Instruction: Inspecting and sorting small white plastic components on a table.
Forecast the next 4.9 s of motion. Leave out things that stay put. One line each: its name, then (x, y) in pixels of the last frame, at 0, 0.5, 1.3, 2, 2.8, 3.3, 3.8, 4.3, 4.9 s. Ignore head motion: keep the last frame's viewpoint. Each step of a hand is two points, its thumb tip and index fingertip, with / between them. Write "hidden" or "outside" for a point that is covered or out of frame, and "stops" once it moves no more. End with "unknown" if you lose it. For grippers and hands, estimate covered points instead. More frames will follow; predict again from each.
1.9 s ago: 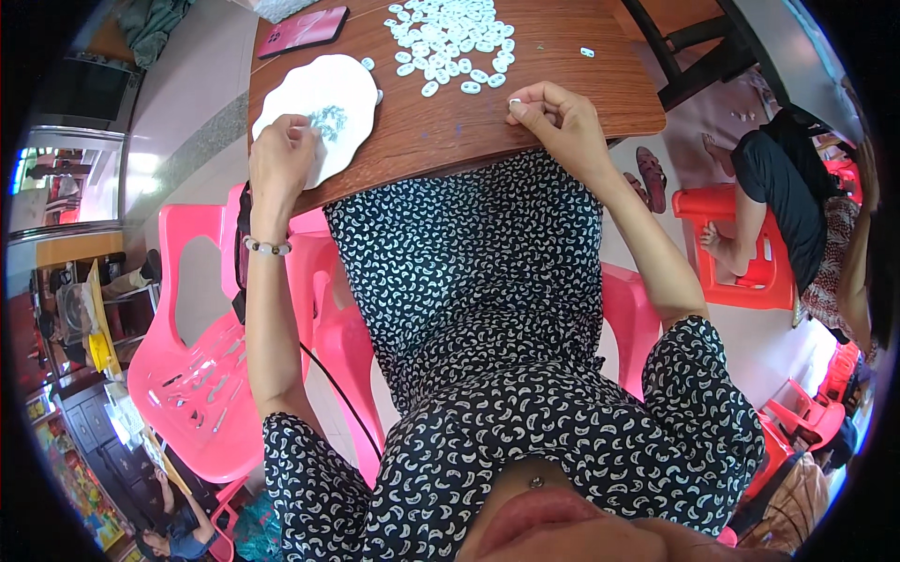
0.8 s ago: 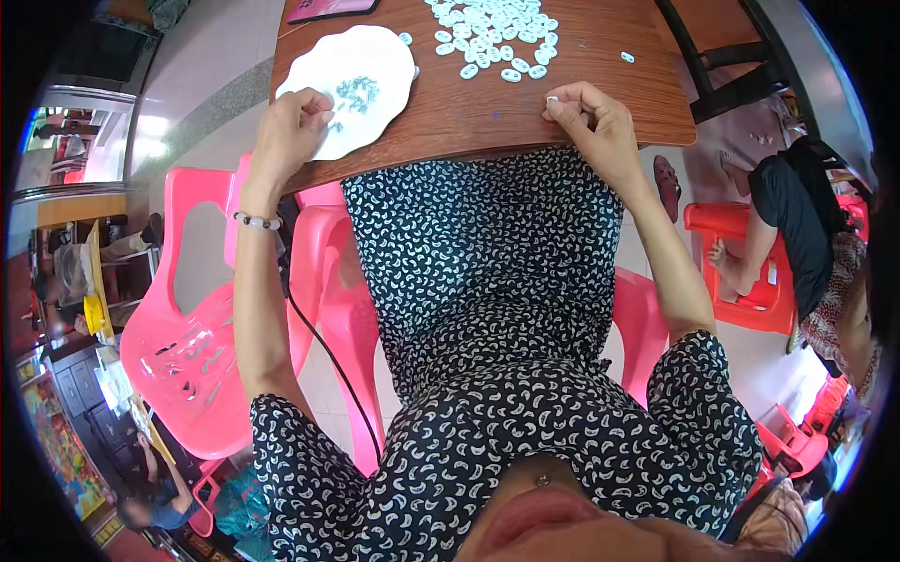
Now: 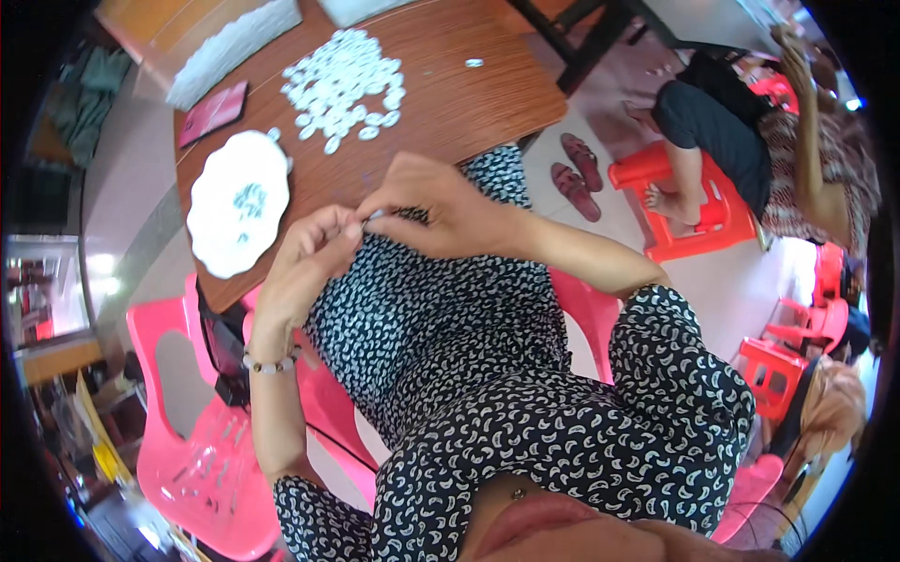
tiny metal springs: (366, 221) hidden hidden (372, 208) (376, 209) (365, 215) (373, 213) (381, 212) (383, 213)
left hand: (358, 225)/(365, 235) (346, 219)/(359, 229) (346, 215)/(356, 215) (355, 206)/(367, 209) (362, 204)/(373, 207) (351, 211)/(361, 214) unknown
right hand: (380, 226)/(370, 216) (378, 225)/(374, 216) (380, 219)/(373, 207) (394, 195)/(391, 197) (394, 200)/(391, 205) (385, 202)/(386, 210) (399, 200)/(406, 206) (395, 206)/(405, 211) (396, 208)/(408, 214)

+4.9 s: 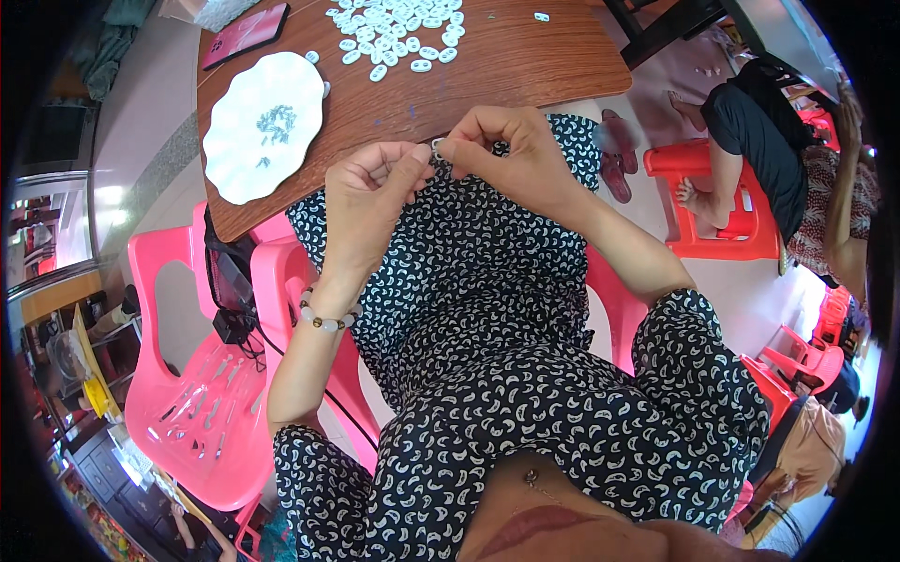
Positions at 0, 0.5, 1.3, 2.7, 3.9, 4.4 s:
small white plastic insert: (437, 148) (437, 151) (441, 140) (475, 101) (478, 98) (473, 110)
tiny metal springs: (430, 152) (430, 156) (427, 143) (461, 103) (464, 98) hidden
left hand: (423, 151)/(428, 154) (424, 153)/(428, 157) (390, 146)/(410, 146) (374, 57)/(366, 59) (426, 90)/(441, 112) (453, 107)/(475, 117)
right hand: (447, 148)/(457, 156) (446, 152)/(452, 160) (448, 139)/(453, 150) (486, 103)/(480, 112) (488, 99)/(481, 111) (484, 109)/(479, 126)

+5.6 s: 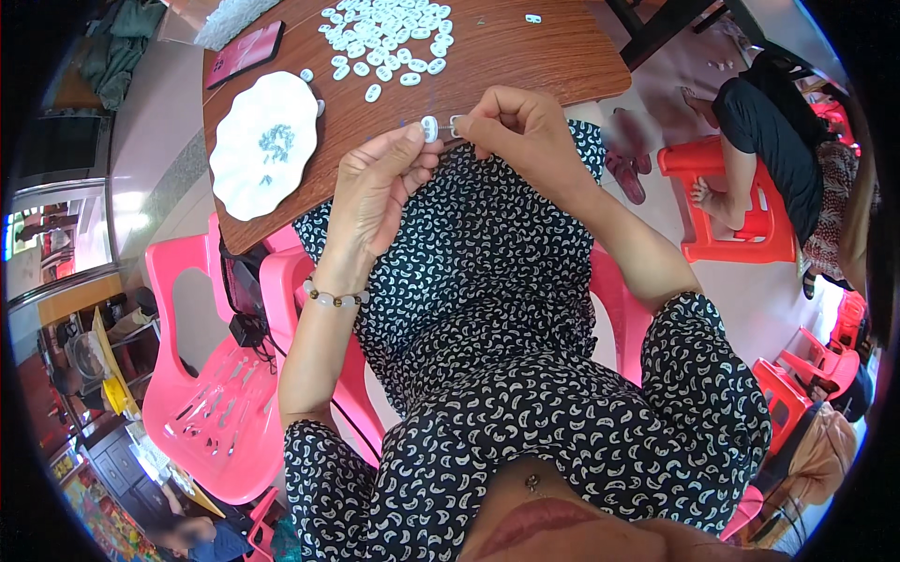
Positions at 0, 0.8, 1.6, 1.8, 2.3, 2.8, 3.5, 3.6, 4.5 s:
small white plastic insert: (456, 126) (440, 140) (455, 151) (456, 155) (452, 156) (453, 158) stops
white oval two-hole plastic shell: (429, 128) (428, 138) (441, 152) (442, 154) (440, 152) (444, 156) (450, 158) stops
left hand: (413, 131)/(431, 130) (413, 140)/(431, 135) (418, 154)/(442, 152) (417, 156)/(444, 158) (417, 156)/(443, 157) (420, 159)/(446, 163) (425, 164)/(450, 160) (426, 165)/(450, 160) (429, 170)/(450, 172)
right hand: (461, 124)/(470, 138) (448, 141)/(446, 145) (460, 171)/(415, 136) (462, 174)/(417, 141) (465, 170)/(413, 140) (462, 170)/(414, 150) (455, 175)/(418, 153) (455, 176)/(418, 153) (451, 181)/(420, 162)

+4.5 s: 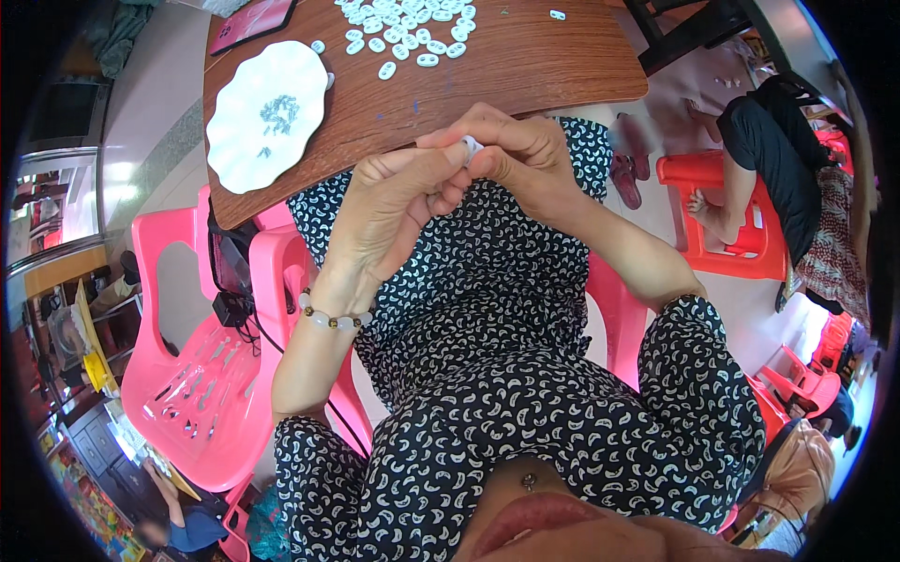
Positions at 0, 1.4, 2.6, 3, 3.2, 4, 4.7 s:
small white plastic insert: (475, 148) (449, 127) hidden hidden hidden hidden hidden
white oval two-hole plastic shell: (468, 146) (446, 126) hidden hidden hidden hidden hidden
left hand: (446, 153)/(466, 157) (426, 127)/(445, 136) (385, 102)/(404, 105) (383, 106)/(403, 109) (386, 105)/(406, 109) (390, 102)/(410, 106) (238, 118)/(243, 114)
right hand: (469, 166)/(438, 143) (452, 137)/(422, 116) outside outside outside outside (465, 59)/(460, 46)

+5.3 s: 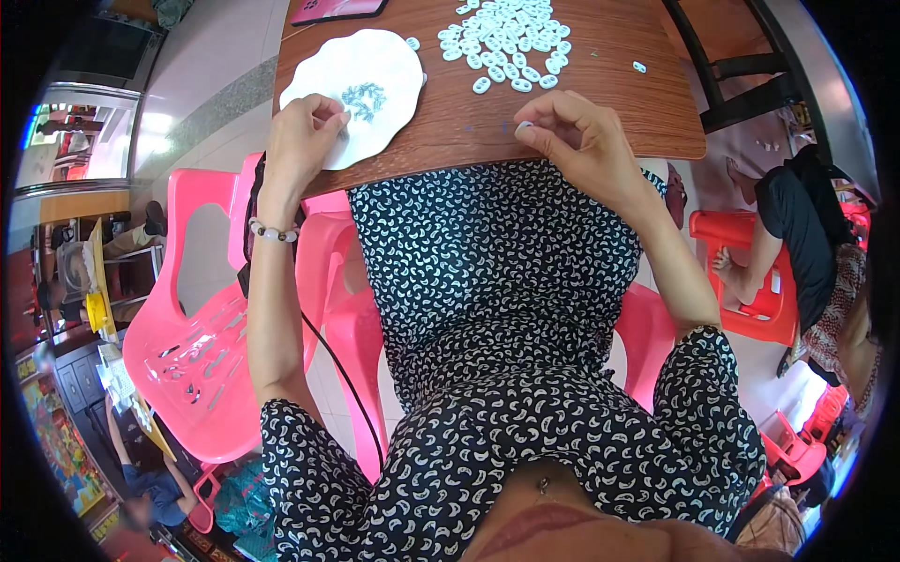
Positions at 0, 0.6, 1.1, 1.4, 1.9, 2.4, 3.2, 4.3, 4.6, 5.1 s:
small white plastic insert: (526, 126) (428, 90) hidden hidden hidden hidden hidden (375, 101) (393, 101) (428, 104)
tiny metal springs: hidden hidden (354, 96) (356, 97) (355, 93) (351, 86) hidden hidden hidden (420, 114)
left hand: (342, 117)/(336, 118) (344, 95)/(348, 101) (348, 98)/(353, 108) (353, 99)/(359, 109) (361, 99)/(356, 100) (344, 90)/(352, 97) (355, 108)/(375, 115) (358, 104)/(379, 101) (367, 108)/(385, 107) (401, 115)/(420, 119)
right hand: (527, 133)/(525, 121) (444, 98)/(435, 87) (367, 96)/(369, 92) (368, 93)/(370, 91) (367, 83)/(373, 87) (370, 79)/(368, 68) (373, 108)/(368, 101) (391, 103)/(384, 92) (406, 105)/(405, 92) (438, 110)/(443, 110)

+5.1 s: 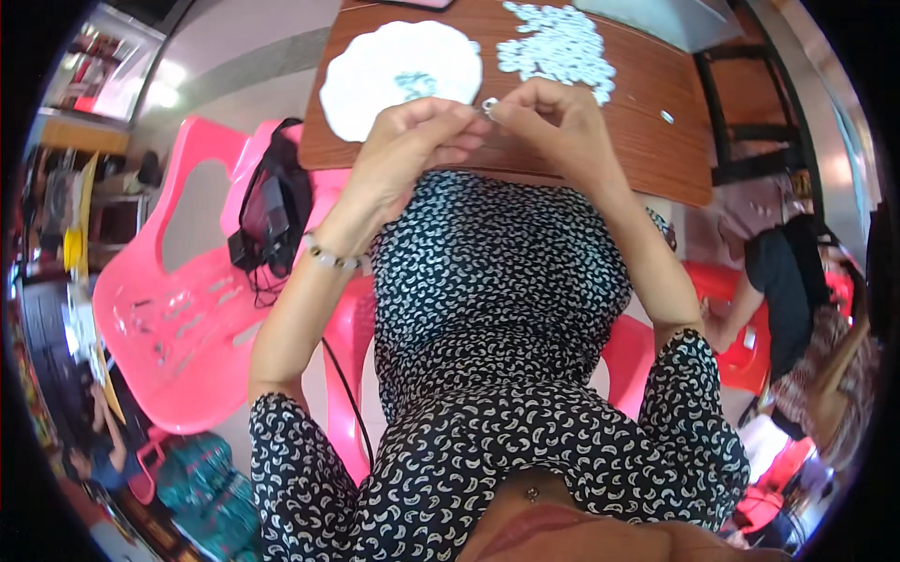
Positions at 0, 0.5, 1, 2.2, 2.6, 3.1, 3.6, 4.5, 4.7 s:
small white plastic insert: (489, 105) (509, 109) (512, 113) (521, 107) (594, 100) hidden hidden hidden (609, 122)
white oval two-hole plastic shell: hidden hidden hidden hidden hidden hidden hidden (520, 102) (535, 120)
tiny metal springs: (480, 112) (501, 116) (505, 117) (509, 113) hidden hidden hidden hidden hidden
left hand: (464, 108)/(476, 117) (493, 113)/(501, 124) (500, 114)/(505, 122) (480, 111)/(493, 120) (497, 119)/(503, 116) (527, 97)/(523, 75) (504, 91)/(498, 84) (516, 98)/(515, 88) (531, 116)/(535, 112)
right hand: (500, 113)/(500, 115) (518, 114)/(517, 122) (521, 120)/(523, 128) (529, 115)/(526, 125) (601, 109)/(592, 117) (606, 125)/(599, 126) (603, 124)/(599, 131) (609, 127)/(602, 125) (617, 130)/(607, 133)

